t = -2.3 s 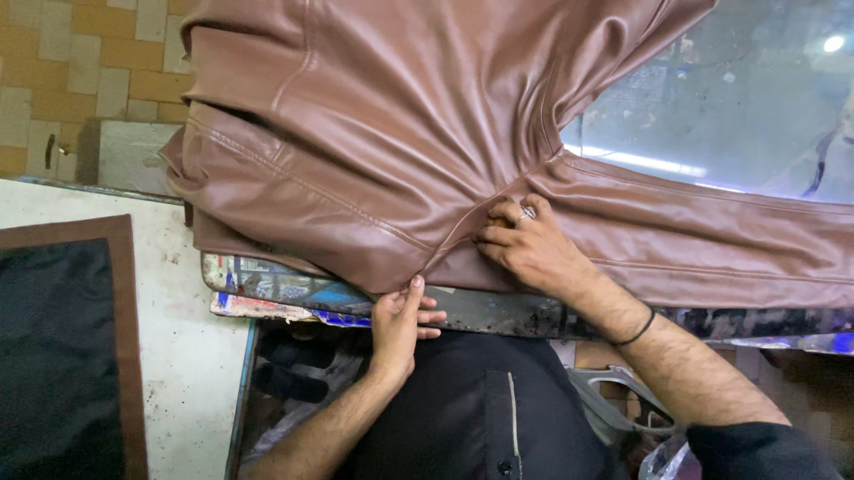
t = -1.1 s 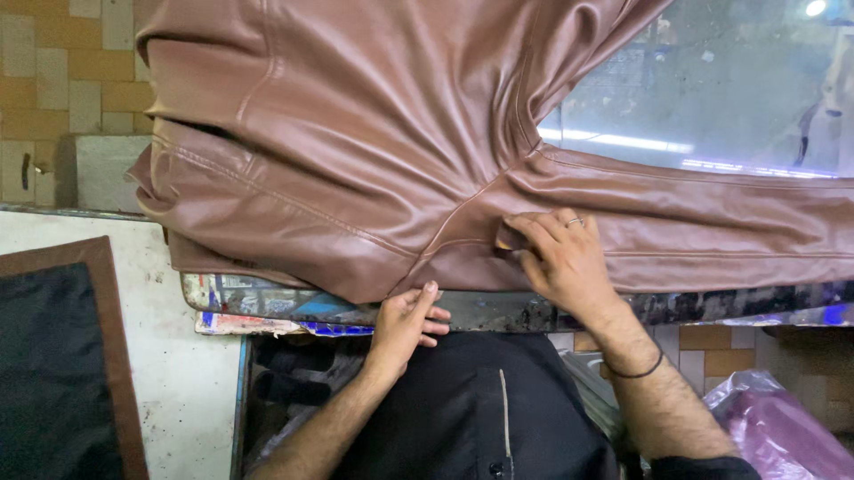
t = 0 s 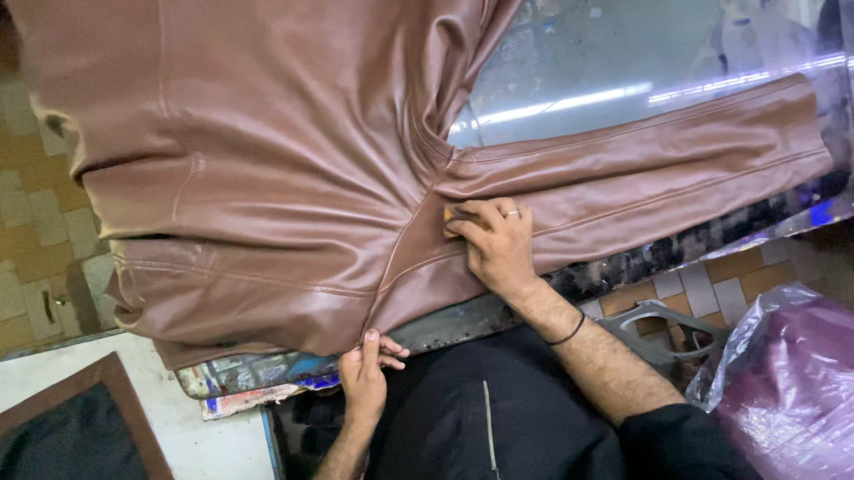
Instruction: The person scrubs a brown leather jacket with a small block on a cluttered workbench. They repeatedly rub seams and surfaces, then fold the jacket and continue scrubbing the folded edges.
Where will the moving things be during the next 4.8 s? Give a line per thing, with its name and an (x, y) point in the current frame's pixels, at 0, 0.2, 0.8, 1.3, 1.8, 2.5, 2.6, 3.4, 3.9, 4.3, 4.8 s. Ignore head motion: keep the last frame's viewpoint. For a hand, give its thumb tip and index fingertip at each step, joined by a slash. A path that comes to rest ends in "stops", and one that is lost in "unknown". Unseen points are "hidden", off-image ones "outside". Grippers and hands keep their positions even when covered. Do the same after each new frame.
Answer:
brown leather jacket: (363, 153) (359, 155) (365, 159) (361, 164) (411, 166) (396, 165) (397, 162) (399, 170) (396, 173) (415, 169) (431, 151)
small brown-stained sponge block: (458, 220) (537, 218) (660, 195) (739, 162) (646, 146) (607, 218) (614, 165) (605, 238) (722, 176) (780, 183) (826, 177)
left hand: (371, 331)/(394, 346) (367, 331)/(391, 345) (368, 337)/(390, 348) (382, 350)/(383, 355) (624, 285)/(623, 265) (616, 296)/(601, 279) (616, 296)/(601, 280) (619, 294)/(604, 277) (615, 293)/(603, 277) (611, 292)/(607, 274) (605, 290)/(604, 273)
right hand: (463, 246)/(445, 240) (555, 228)/(537, 225) (679, 206)/(668, 195) (746, 186)/(754, 167) (660, 162)/(664, 141) (625, 210)/(606, 208) (625, 196)/(604, 195) (630, 223)/(609, 220) (721, 202)/(711, 194) (787, 196)/(781, 183) (842, 189)/(844, 171)

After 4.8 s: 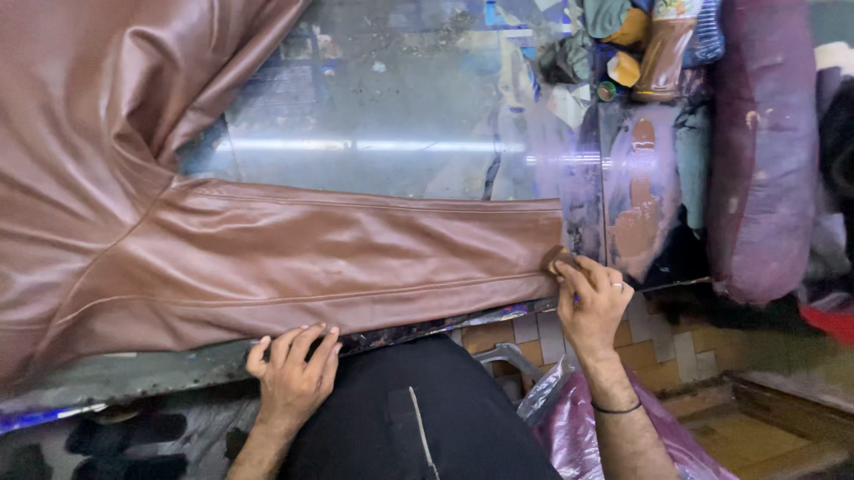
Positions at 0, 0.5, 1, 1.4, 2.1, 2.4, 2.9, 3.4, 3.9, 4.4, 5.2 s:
brown leather jacket: (104, 167) (126, 164) (122, 172) (122, 169) (118, 174) (118, 175) (122, 175) (128, 176) (122, 176) (116, 175) (48, 187)
small brown-stained sponge block: (560, 264) (637, 236) (557, 279) (575, 269) (515, 266) (554, 256) (584, 244) (575, 256) (634, 212) (639, 234) (624, 226)
left hand: (333, 347)/(331, 329) (311, 352)/(307, 336) (334, 344)/(335, 329) (337, 343)/(336, 329) (337, 340)/(337, 326) (338, 340)/(336, 326) (337, 340)/(335, 327) (337, 339)/(335, 326) (338, 342)/(336, 330) (332, 345)/(330, 331) (291, 377)/(287, 364)
right hand: (572, 278)/(571, 262) (627, 243)/(648, 227) (556, 295)/(542, 274) (578, 290)/(569, 269) (526, 291)/(506, 285) (572, 290)/(561, 287) (599, 281)/(583, 276) (581, 293)/(566, 284) (646, 228)/(643, 221) (649, 249)/(657, 236) (636, 256)/(637, 243)

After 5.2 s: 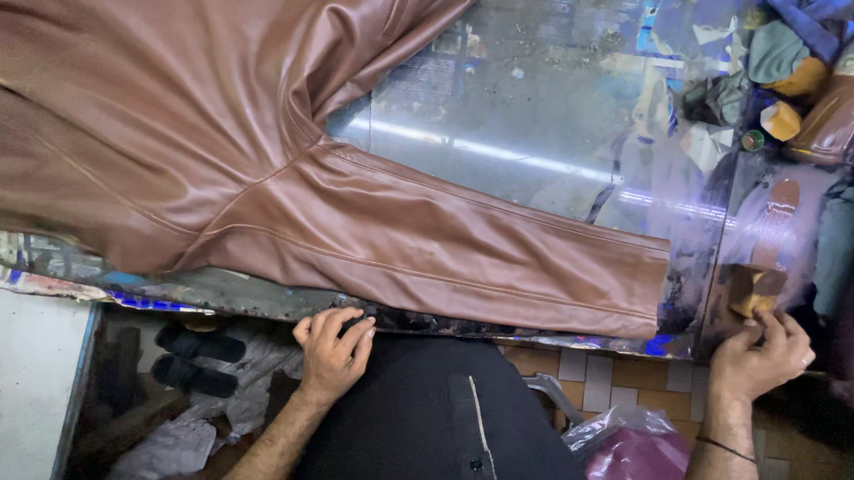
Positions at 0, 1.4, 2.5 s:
brown leather jacket: (254, 120) (211, 95) (237, 76)
left hand: (370, 332)/(371, 320) (129, 247)/(116, 227) (193, 247)/(182, 238)
right hand: (755, 341)/(761, 327) (630, 336)/(665, 344) (656, 349)/(656, 339)

